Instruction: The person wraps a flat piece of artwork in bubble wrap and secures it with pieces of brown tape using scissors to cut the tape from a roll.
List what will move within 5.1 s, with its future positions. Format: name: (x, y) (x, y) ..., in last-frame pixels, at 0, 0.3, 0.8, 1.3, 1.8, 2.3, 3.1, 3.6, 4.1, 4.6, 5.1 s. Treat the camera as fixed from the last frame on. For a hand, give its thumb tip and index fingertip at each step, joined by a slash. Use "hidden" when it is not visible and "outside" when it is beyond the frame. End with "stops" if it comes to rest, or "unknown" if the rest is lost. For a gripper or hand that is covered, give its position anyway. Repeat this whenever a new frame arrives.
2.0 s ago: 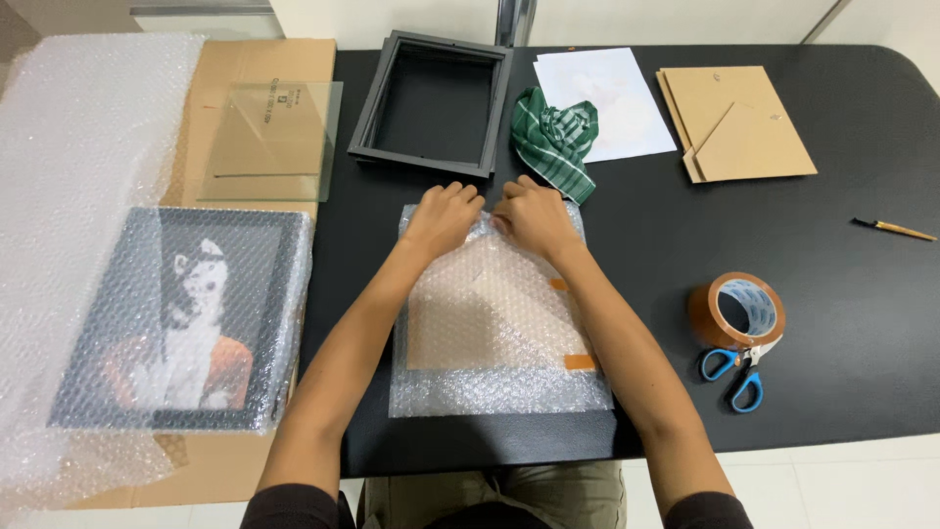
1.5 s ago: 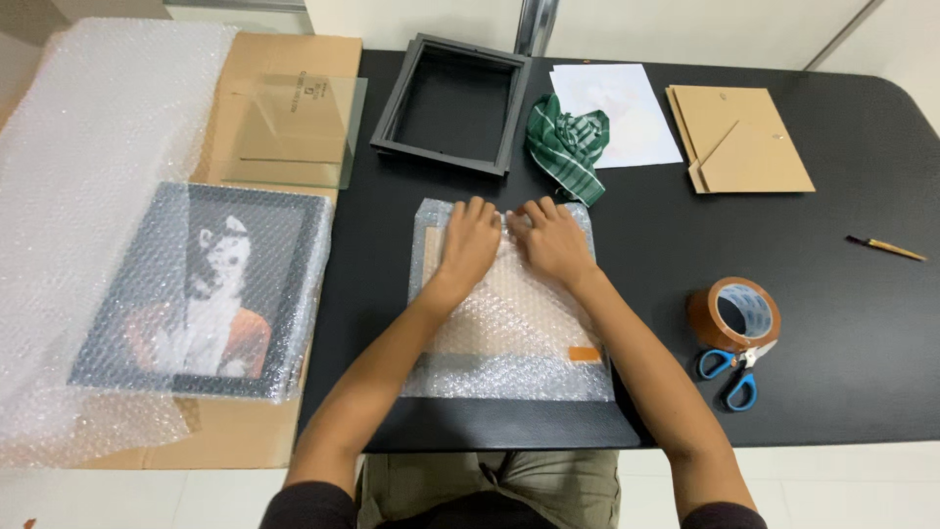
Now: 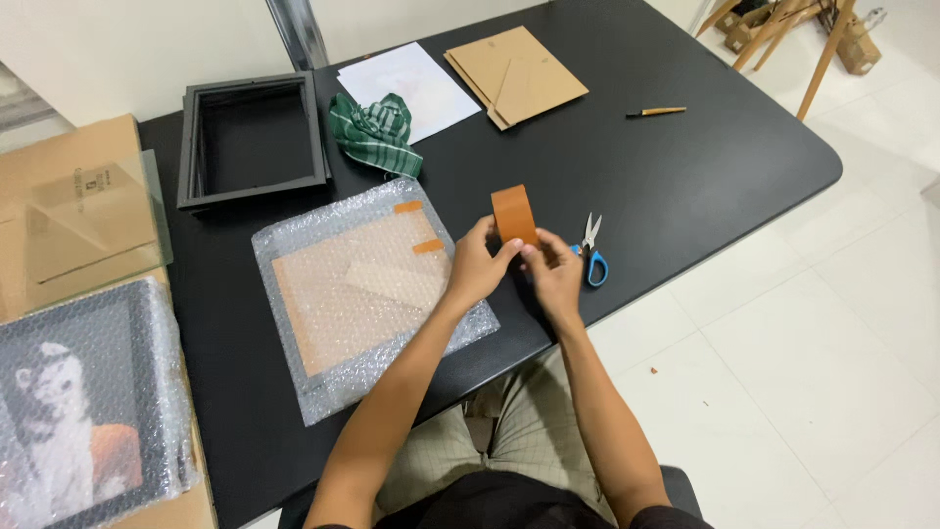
roll of brown tape: (514, 217) (463, 203) (367, 203) (310, 216) (305, 232) (300, 228) (458, 228) (535, 232) (538, 227) (538, 233) (541, 239)
blue-handled scissors: (587, 250) (587, 250) (587, 250) (587, 250) (587, 250) (587, 250) (587, 250) (587, 250) (587, 250) (585, 233) (604, 226)
left hand: (523, 241)/(506, 219) (467, 235)/(459, 212) (384, 238)/(372, 220) (329, 244)/(312, 222) (302, 219)/(301, 217) (294, 215)/(289, 226) (453, 193)/(445, 197) (543, 198)/(534, 202) (541, 195)/(534, 197) (541, 229)/(539, 205) (540, 242)/(540, 212)
right hand: (523, 247)/(533, 230) (486, 224)/(499, 184) (390, 209)/(386, 196) (330, 204)/(334, 205) (315, 219)/(324, 217) (308, 215)/(319, 221) (468, 192)/(472, 194) (553, 199)/(556, 201) (593, 217)/(600, 227) (578, 257)/(600, 253) (616, 259)/(621, 227)

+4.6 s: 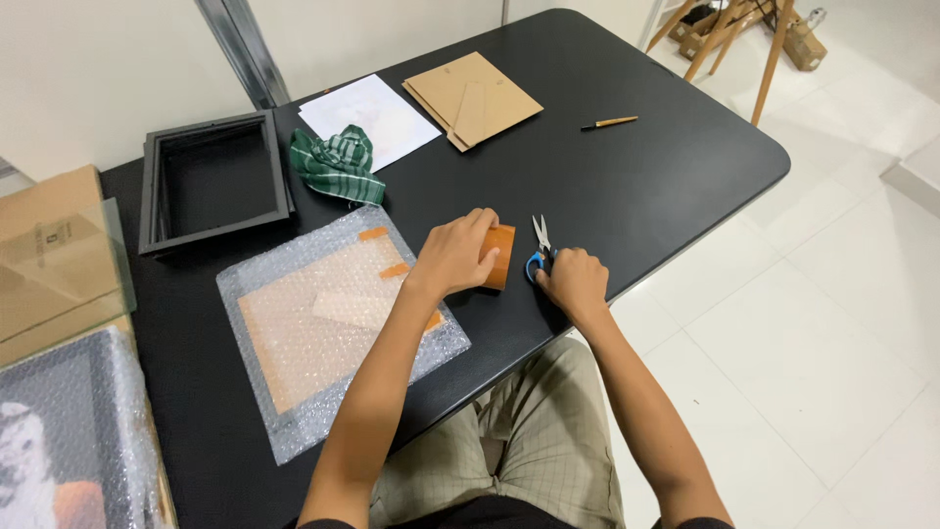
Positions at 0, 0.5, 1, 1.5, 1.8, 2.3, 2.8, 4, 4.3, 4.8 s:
roll of brown tape: (495, 257) (498, 263) (496, 263) (494, 263) (495, 264) (489, 263) (477, 244) (478, 229) stops
small strip of brown tape: hidden hidden hidden hidden hidden (479, 210) (407, 225) (297, 221) (290, 227) (288, 224)
bubble-wrapped artwork with brown backing: (338, 323) (338, 323) (338, 323) (338, 323) (338, 323) (338, 323) (338, 323) (361, 320) stops
left hand: (497, 254)/(493, 230) (497, 266)/(495, 237) (499, 269)/(493, 237) (498, 268)/(493, 234) (498, 267)/(496, 230) (490, 271)/(471, 216) (427, 264)/(404, 228) (299, 250)/(298, 233) (296, 250)/(297, 244) (296, 251)/(297, 242)
right hand: (541, 276)/(563, 270) (572, 277)/(575, 245) (561, 275)/(558, 249) (550, 264)/(541, 243) (554, 260)/(546, 245) (560, 266)/(569, 252) (466, 272)/(465, 250) (298, 209)/(298, 207) (287, 218)/(282, 208) (296, 217)/(277, 198)

